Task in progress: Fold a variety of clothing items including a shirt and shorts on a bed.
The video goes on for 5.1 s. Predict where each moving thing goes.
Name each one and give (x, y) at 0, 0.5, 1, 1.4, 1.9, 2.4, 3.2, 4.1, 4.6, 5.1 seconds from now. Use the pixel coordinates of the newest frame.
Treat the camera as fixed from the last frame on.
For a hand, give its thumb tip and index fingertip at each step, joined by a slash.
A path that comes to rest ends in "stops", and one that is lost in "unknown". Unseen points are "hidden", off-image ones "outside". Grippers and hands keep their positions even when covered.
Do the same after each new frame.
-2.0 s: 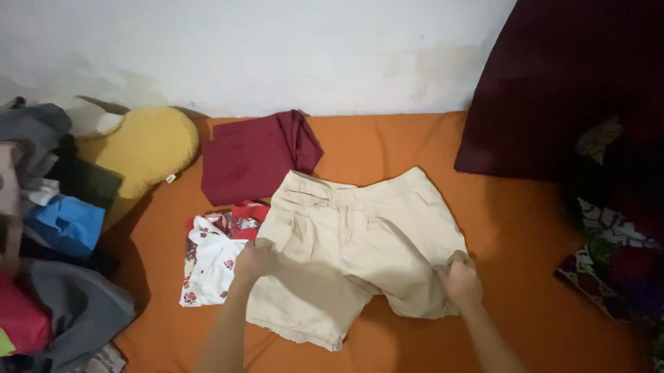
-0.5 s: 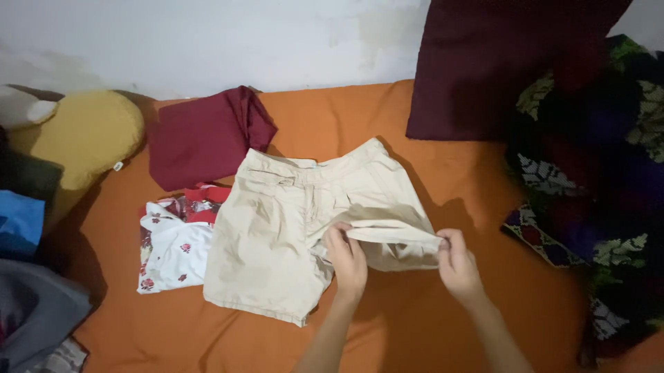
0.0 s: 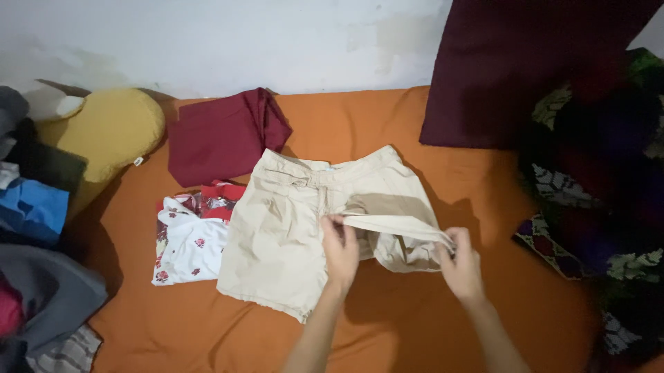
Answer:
beige shorts: (326, 226) (325, 226) (326, 227) (328, 224) (334, 233) (335, 233) (334, 236) (340, 233) stops
left hand: (346, 222)/(343, 219) (357, 256)/(354, 239) (331, 253)/(331, 249) (331, 228)/(329, 210) (347, 308)/(364, 290) (366, 322)/(371, 303) (251, 214)/(242, 207) (259, 211)/(251, 216) (257, 218)/(238, 217) (245, 223)/(245, 210)
right hand: (436, 243)/(440, 237) (455, 249)/(461, 247) (455, 259)/(458, 247) (463, 251)/(465, 240) (471, 287)/(471, 248) (460, 275)/(432, 251) (399, 197)/(406, 192) (407, 180)/(409, 177) (354, 220)/(356, 198) (339, 248)/(335, 221)

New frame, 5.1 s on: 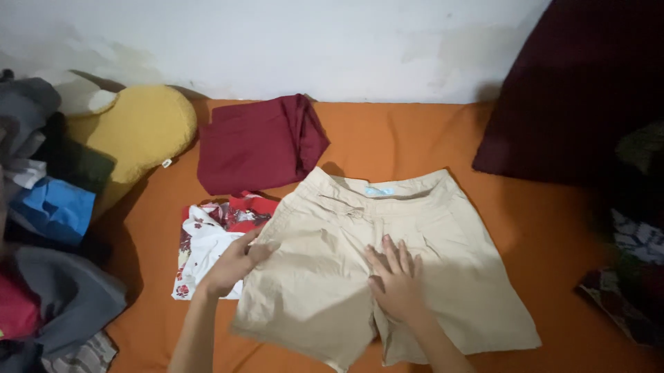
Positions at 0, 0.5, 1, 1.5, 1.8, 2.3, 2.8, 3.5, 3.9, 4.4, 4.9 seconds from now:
beige shorts: (379, 267) (426, 279) (449, 270) (444, 267) (441, 263) (435, 269) (448, 283) (425, 282) (435, 291) (447, 279) (443, 277)
left hand: (275, 246)/(275, 229) (441, 243)/(424, 206) (425, 259)/(419, 230) (453, 290)/(447, 240) (437, 303)/(449, 268) outside/(407, 331) (382, 349)/(395, 323) (363, 243)/(372, 240) (386, 300)/(389, 272) (394, 225)/(388, 218) (453, 277)/(454, 239)
right hand: (371, 277)/(369, 247) (453, 291)/(435, 283) (522, 295)/(519, 291) (526, 313)/(534, 314) (496, 305)/(498, 286) (497, 307)/(496, 281) (529, 342)/(513, 323) (494, 275)/(500, 256) (481, 273)/(517, 251) (516, 232)/(521, 231) (474, 253)/(489, 229)

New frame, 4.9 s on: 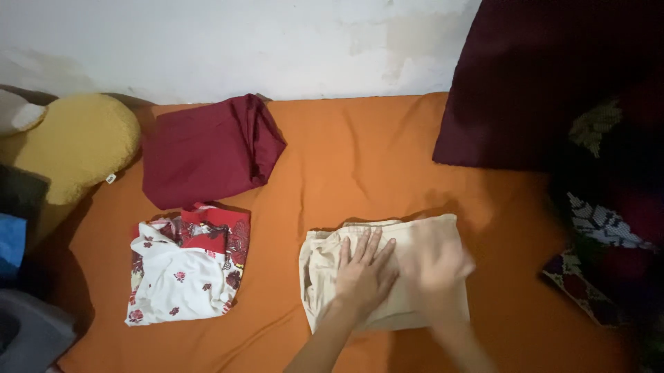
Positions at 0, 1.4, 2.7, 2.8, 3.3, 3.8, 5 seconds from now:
beige shorts: (386, 275) (361, 270) (110, 256) (107, 256) (91, 248) (91, 248) (114, 258)
white and red floral shirt: (188, 265) (188, 265) (188, 265) (188, 265) (188, 275) (205, 265) (209, 271)
left hand: (395, 273)/(394, 236) (321, 274)/(332, 275) (44, 292)/(57, 294) (52, 291)/(49, 291) (170, 332)/(157, 286) (200, 319)/(200, 280) (145, 315)/(151, 313)
right hand: (410, 249)/(421, 225) (367, 306)/(357, 274) (152, 253)/(165, 250) (150, 252)/(161, 251) (243, 266)/(266, 253) (253, 263)/(271, 242) (132, 295)/(127, 274)

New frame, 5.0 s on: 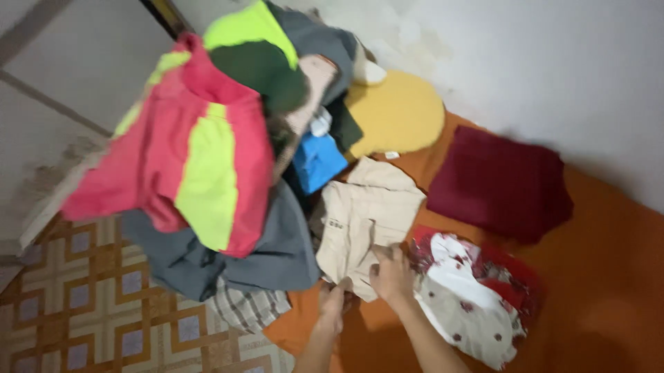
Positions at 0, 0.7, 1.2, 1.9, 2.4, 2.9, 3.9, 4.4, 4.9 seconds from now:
beige shorts: (368, 226) (389, 243) stops
pink shorts with neon yellow stripes: (187, 155) (246, 166) (237, 166) (365, 214) outside outside outside outside (612, 346)
left hand: (348, 280)/(344, 278) (282, 221)/(291, 223) (233, 174)/(244, 181) unknown
right hand: (372, 269)/(372, 246) (286, 163)/(287, 115) (263, 130)/(261, 114) unknown

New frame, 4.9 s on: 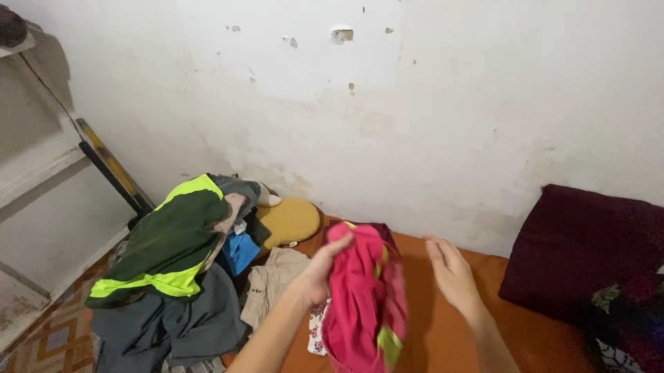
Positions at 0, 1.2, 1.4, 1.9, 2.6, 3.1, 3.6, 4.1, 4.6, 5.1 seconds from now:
pink shorts with neon yellow stripes: (363, 298) (336, 302) (334, 303) (361, 270) (353, 257) (317, 285) (330, 289) (357, 286) (370, 281) (343, 271)
left hand: (349, 235)/(371, 245) (303, 242)/(324, 244) (314, 258)/(327, 263) (333, 284)/(335, 303) (306, 244)/(313, 244) (322, 214)/(330, 233) (342, 269)/(335, 251) (326, 229)/(337, 232) (324, 217)/(346, 224) (324, 194)/(354, 207)
right hand: (425, 250)/(426, 238) (364, 277)/(352, 269) (381, 254)/(376, 251) (370, 203)/(369, 186) (437, 244)/(438, 221) (372, 278)/(370, 264) (359, 259)/(358, 259) (387, 255)/(372, 250) (430, 241)/(421, 242) (392, 219)/(375, 218)

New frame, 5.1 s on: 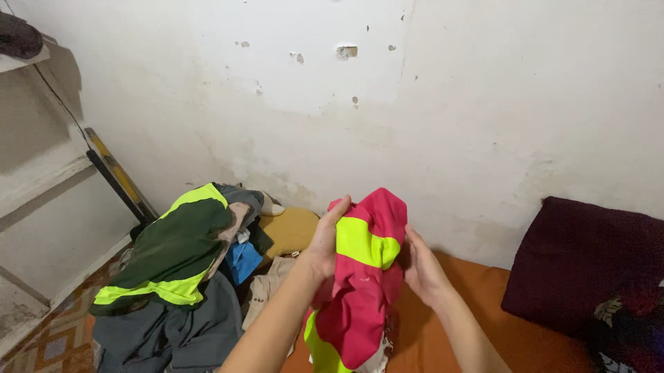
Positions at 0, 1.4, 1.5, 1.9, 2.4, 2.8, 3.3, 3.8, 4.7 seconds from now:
pink shorts with neon yellow stripes: (361, 275) (375, 272) (376, 273) (377, 250) (384, 253) (428, 308) (521, 368) (466, 352) (495, 317)
left hand: (344, 200)/(372, 213) (340, 212)/(351, 228) (341, 204)/(357, 212) (391, 191)/(389, 197) (362, 177)/(353, 176) (358, 236)/(362, 236) (428, 302)/(430, 295) (406, 311)/(416, 308) (457, 264)/(454, 259)
right hand: (408, 226)/(390, 225) (490, 228)/(487, 226) (486, 230)/(481, 229) (420, 262)/(422, 252) (429, 267)/(428, 258) (502, 263)/(501, 264) (516, 289)/(512, 282) (582, 325)/(574, 296) (600, 324)/(599, 326)

